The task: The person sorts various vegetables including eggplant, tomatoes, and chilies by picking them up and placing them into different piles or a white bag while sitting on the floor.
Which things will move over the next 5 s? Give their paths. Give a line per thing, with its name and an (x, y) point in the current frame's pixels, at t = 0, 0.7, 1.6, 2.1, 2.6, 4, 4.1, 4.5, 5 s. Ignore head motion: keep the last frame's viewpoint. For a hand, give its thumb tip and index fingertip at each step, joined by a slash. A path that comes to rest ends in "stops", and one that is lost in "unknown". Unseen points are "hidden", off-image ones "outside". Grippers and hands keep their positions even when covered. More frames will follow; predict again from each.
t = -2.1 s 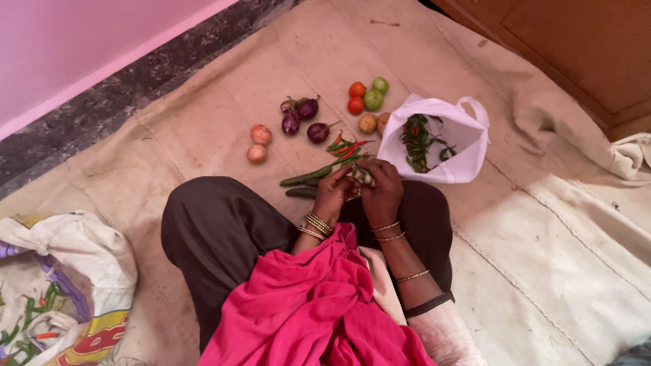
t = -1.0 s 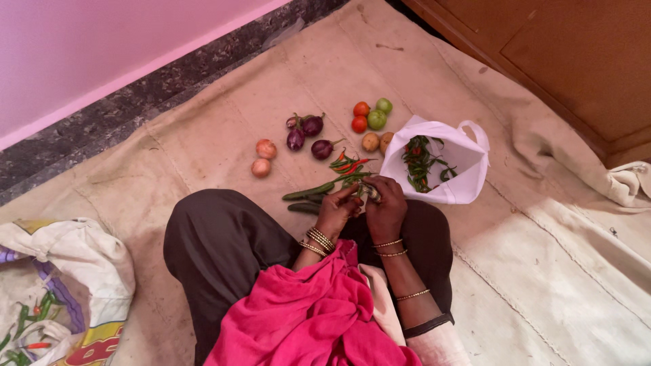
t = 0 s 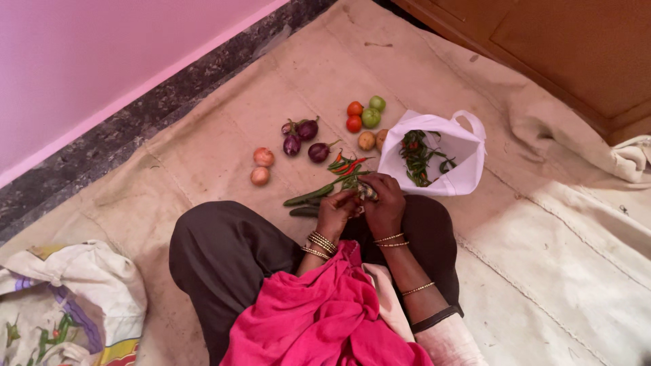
small checked cloth: (367, 191) (376, 184) (356, 201) (359, 203) (368, 195) (361, 204) (363, 202) (361, 202) (371, 181)
left hand: (355, 201)/(358, 191) (355, 204)/(359, 198) (343, 196)/(344, 187) (349, 196)/(353, 186) (354, 200)/(357, 195) (349, 196)/(353, 186) (349, 196)/(353, 184) (350, 196)/(354, 187) (341, 187)/(344, 180)
right hand: (370, 197)/(364, 178) (369, 183)/(364, 175) (361, 207)/(350, 189) (364, 205)/(354, 190) (371, 199)/(362, 183) (365, 205)/(358, 189) (367, 206)/(361, 190) (365, 203)/(361, 188) (367, 182)/(370, 177)

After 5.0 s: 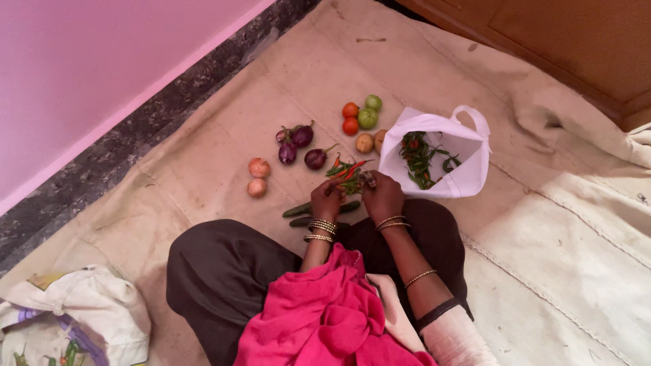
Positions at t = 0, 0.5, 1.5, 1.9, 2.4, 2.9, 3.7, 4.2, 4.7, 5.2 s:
small checked cloth: (368, 180) (357, 177) (441, 153) (430, 157) (414, 163) (395, 170) (401, 174) (410, 173) (435, 165) (369, 203)
small bunch of green chilies: hidden hidden (414, 158) (412, 154) (408, 154) (378, 170) hidden hidden hidden (352, 192)
left hand: (339, 187)/(343, 179) (349, 182)/(349, 174) (392, 153)/(400, 157) (397, 154)/(403, 157) (400, 158)/(404, 155) (373, 155)/(385, 163) (327, 191)/(323, 183) (386, 182)/(391, 161) (387, 175)/(385, 165) (348, 196)/(350, 184)
right hand: (364, 182)/(367, 176) (359, 183)/(360, 177) (432, 155)/(446, 149) (427, 155)/(432, 145) (421, 147)/(426, 152) (388, 172)/(388, 162) (408, 165)/(414, 148) (410, 165)/(412, 153) (434, 164)/(456, 152) (366, 207)/(364, 189)

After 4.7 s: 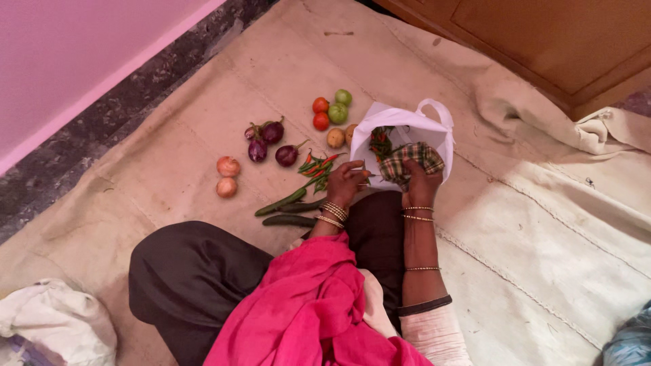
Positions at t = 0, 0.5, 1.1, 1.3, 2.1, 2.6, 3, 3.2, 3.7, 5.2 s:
small checked cloth: (411, 162) (348, 203) (340, 205) (332, 212) (343, 207) (342, 205) (341, 203) (332, 212) (334, 213) (341, 204)
left hand: (365, 173)/(363, 163) (327, 195)/(329, 183) (329, 203)/(329, 187) (322, 205)/(324, 189) (319, 197)/(320, 188) (325, 201)/(327, 192) (327, 201)/(330, 194) (317, 198)/(320, 185) (323, 199)/(325, 188) (331, 202)/(335, 190)
right hand: (410, 160)/(431, 148) (346, 206)/(343, 189) (339, 208)/(333, 192) (336, 214)/(329, 196) (345, 213)/(334, 194) (342, 206)/(335, 189) (343, 205)/(338, 188) (337, 214)/(329, 198) (337, 212)/(332, 196) (341, 206)/(338, 189)

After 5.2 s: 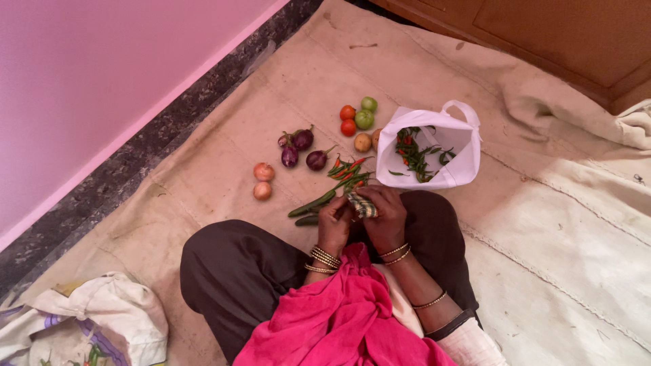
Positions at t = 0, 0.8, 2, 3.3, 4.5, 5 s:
small checked cloth: (362, 205) (351, 216) stops
left hand: (353, 206)/(356, 194) (345, 206)/(347, 190) (350, 208)/(352, 193) (346, 209)/(348, 198) (343, 205)/(347, 191) (343, 208)/(342, 190)
right hand: (363, 207)/(359, 190) (355, 215)/(349, 200) (358, 211)/(353, 196) (351, 206)/(348, 191) (359, 210)/(351, 193) (355, 215)/(345, 198)

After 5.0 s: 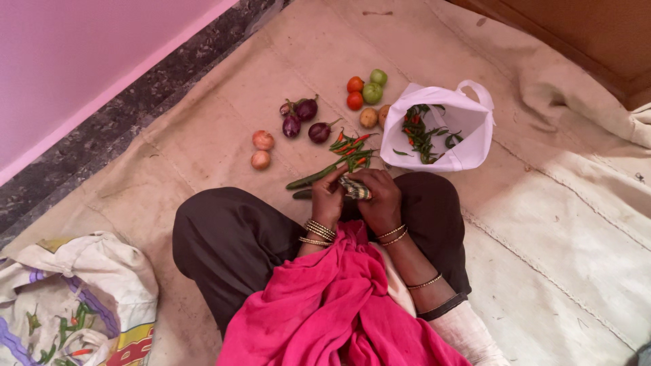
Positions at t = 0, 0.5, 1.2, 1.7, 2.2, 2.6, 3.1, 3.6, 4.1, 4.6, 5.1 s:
small checked cloth: (355, 188) (357, 187) (360, 185) (355, 188) (359, 187) (358, 186) (357, 188) (377, 177) (391, 172) (367, 180) (357, 187)
left hand: (345, 184)/(347, 165) (344, 185)/(349, 169) (349, 183)/(350, 168) (344, 183)/(346, 168) (347, 182)/(352, 167) (348, 181)/(350, 165) (347, 181)/(349, 164) (356, 188)/(363, 180) (354, 182)/(357, 171) (354, 183)/(358, 174) (346, 181)/(350, 170)
right hand: (359, 191)/(352, 173) (361, 188)/(355, 170) (363, 187)/(357, 168) (359, 187)/(354, 171) (363, 188)/(358, 171) (361, 189)/(354, 171) (362, 191)/(355, 173) (373, 179)/(372, 161) (377, 165)/(379, 157) (368, 184)/(363, 166) (363, 191)/(356, 171)

